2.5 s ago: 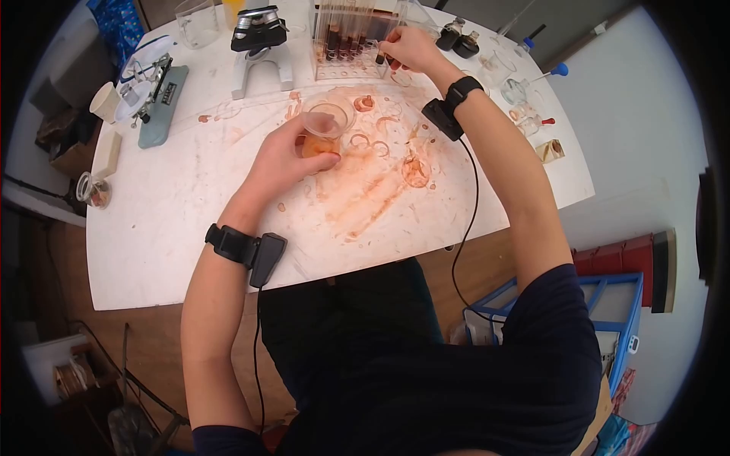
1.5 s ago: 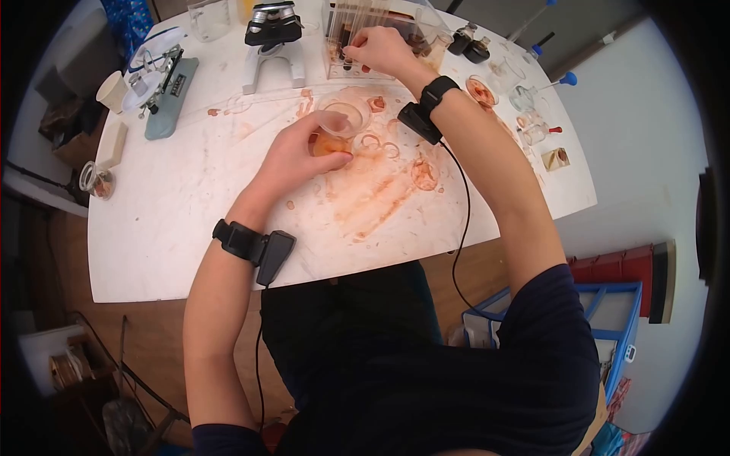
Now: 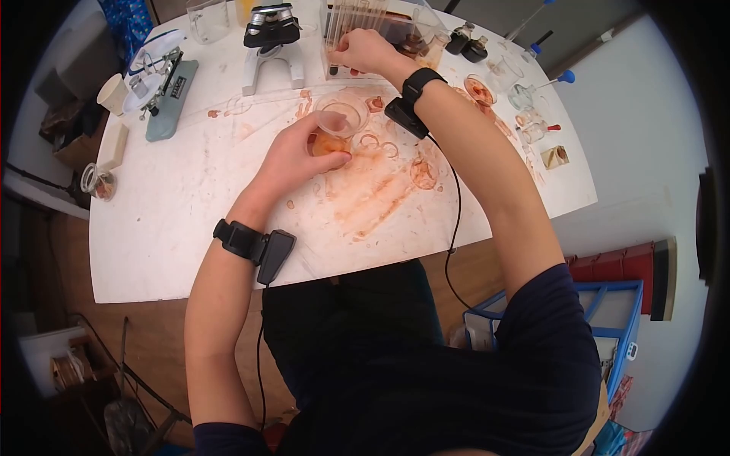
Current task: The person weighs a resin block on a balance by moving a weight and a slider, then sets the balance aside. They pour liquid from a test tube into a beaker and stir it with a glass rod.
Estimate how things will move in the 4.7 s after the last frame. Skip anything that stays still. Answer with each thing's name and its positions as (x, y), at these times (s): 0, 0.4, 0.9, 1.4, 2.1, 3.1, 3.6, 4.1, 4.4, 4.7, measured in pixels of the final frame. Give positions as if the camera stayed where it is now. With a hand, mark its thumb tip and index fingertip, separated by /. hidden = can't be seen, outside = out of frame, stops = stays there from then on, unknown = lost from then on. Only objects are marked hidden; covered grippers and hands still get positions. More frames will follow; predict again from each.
glass test tube with reddish-brown liquid: (338, 46) (339, 43) (343, 27) (398, 76) (400, 107) (410, 112) (413, 110) (411, 103) (396, 103) (386, 103)
right hand: (328, 57)/(342, 60) (332, 49)/(341, 48) (331, 32)/(348, 28) (374, 81)/(391, 73) (413, 133)/(419, 117) (430, 127)/(430, 109) (438, 124)/(438, 105) (439, 114)/(439, 96) (428, 106)/(423, 87) (419, 100)/(425, 87)

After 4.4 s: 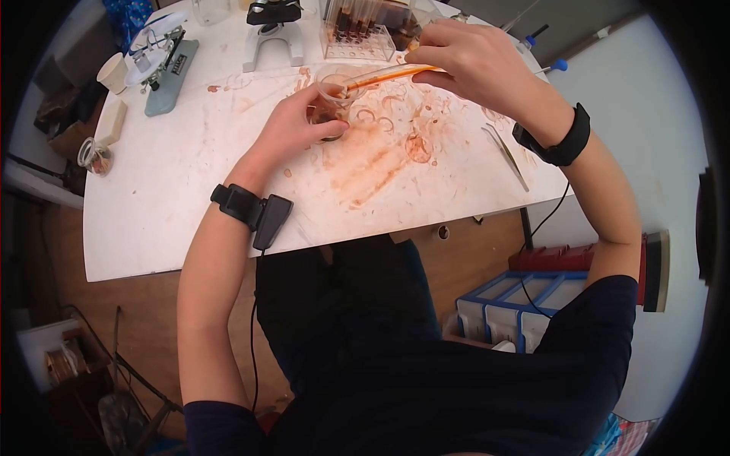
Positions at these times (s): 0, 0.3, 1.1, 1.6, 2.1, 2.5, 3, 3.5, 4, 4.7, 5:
glass test tube with reddish-brown liquid: (394, 73) (385, 68) (365, 70) (365, 61) (374, 58) (380, 55) (417, 31) (414, 3) outside (389, 2) (389, 4)
right hand: (424, 76)/(419, 59) (416, 66)/(422, 54) (385, 58)/(391, 49) (390, 43)/(391, 35) (398, 42)/(401, 34) (408, 48)/(406, 35) (432, 50)/(429, 47) (409, 4)/(409, 5) (388, 7)/(398, 6) (386, 4)/(390, 3) (386, 6)/(389, 5)

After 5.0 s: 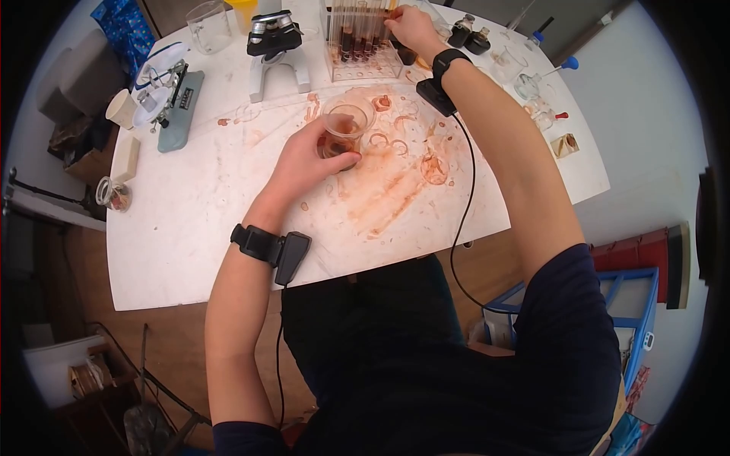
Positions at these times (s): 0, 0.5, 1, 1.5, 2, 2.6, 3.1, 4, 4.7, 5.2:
glass test tube with reddish-brown liquid: (390, 17) (391, 17) (395, 17) (405, 13) (347, 28) (339, 29) (338, 31) (379, 35) (415, 31) (399, 41)
right hand: (388, 20)/(391, 18) (390, 21)/(393, 17) (386, 22)/(396, 17) (393, 12)/(402, 10) (340, 30)/(352, 22) (333, 33)/(345, 27) (332, 34)/(345, 28) (373, 34)/(383, 25) (409, 31)/(417, 25) (395, 41)/(404, 34)

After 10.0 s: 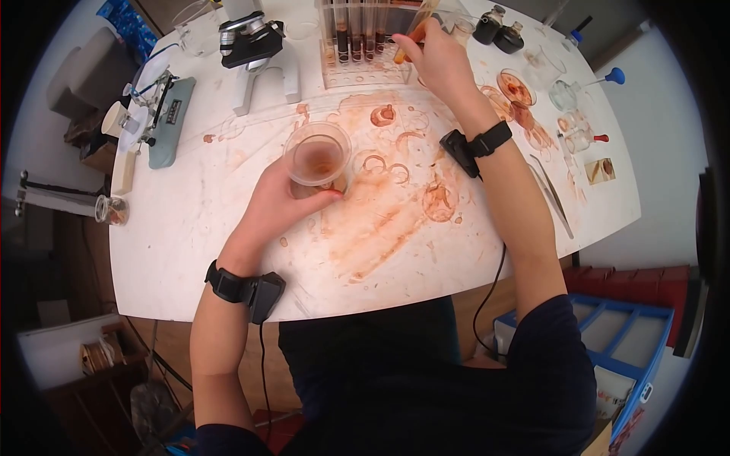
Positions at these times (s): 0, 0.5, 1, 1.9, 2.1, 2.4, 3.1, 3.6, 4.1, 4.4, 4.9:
glass test tube with reddish-brown liquid: (414, 32) (356, 25) (342, 30) (344, 35) (342, 31) (341, 28) (343, 33) (343, 27) stops
right hand: (394, 40)/(416, 42) (341, 39)/(357, 36) (332, 40)/(353, 38) (334, 52)/(358, 53) (333, 45)/(358, 45) (333, 40)/(354, 43) (347, 52)/(364, 46) (381, 22)/(389, 18) (366, 21)/(382, 16) (367, 0)/outside (328, 7)/(356, 9)

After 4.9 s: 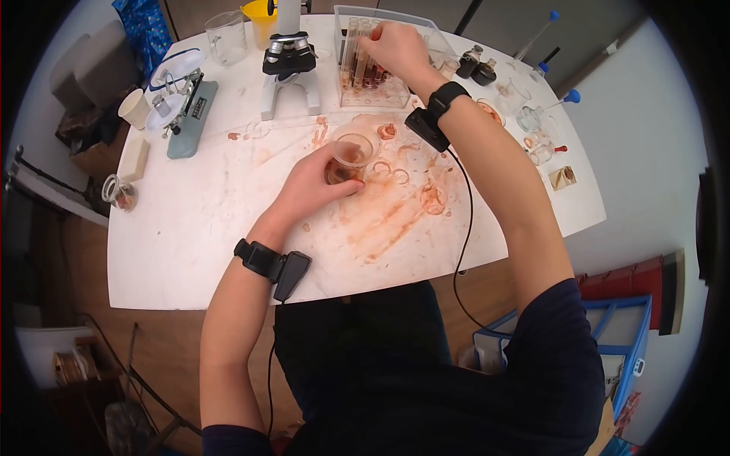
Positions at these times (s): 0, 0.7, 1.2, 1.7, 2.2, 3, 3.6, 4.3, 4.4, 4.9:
glass test tube with reddish-brown liquid: (362, 57) (373, 57) (415, 63) (413, 67) (413, 68) (410, 77) stops
right hand: (357, 39)/(375, 44) (380, 21)/(389, 26) (423, 33)/(432, 36) (419, 40)/(428, 44) (417, 43)/(429, 48) (383, 23)/(391, 17) (350, 26)/(367, 26) (358, 8)/(373, 8) (361, 15)/(375, 14) (359, 37)/(372, 39)

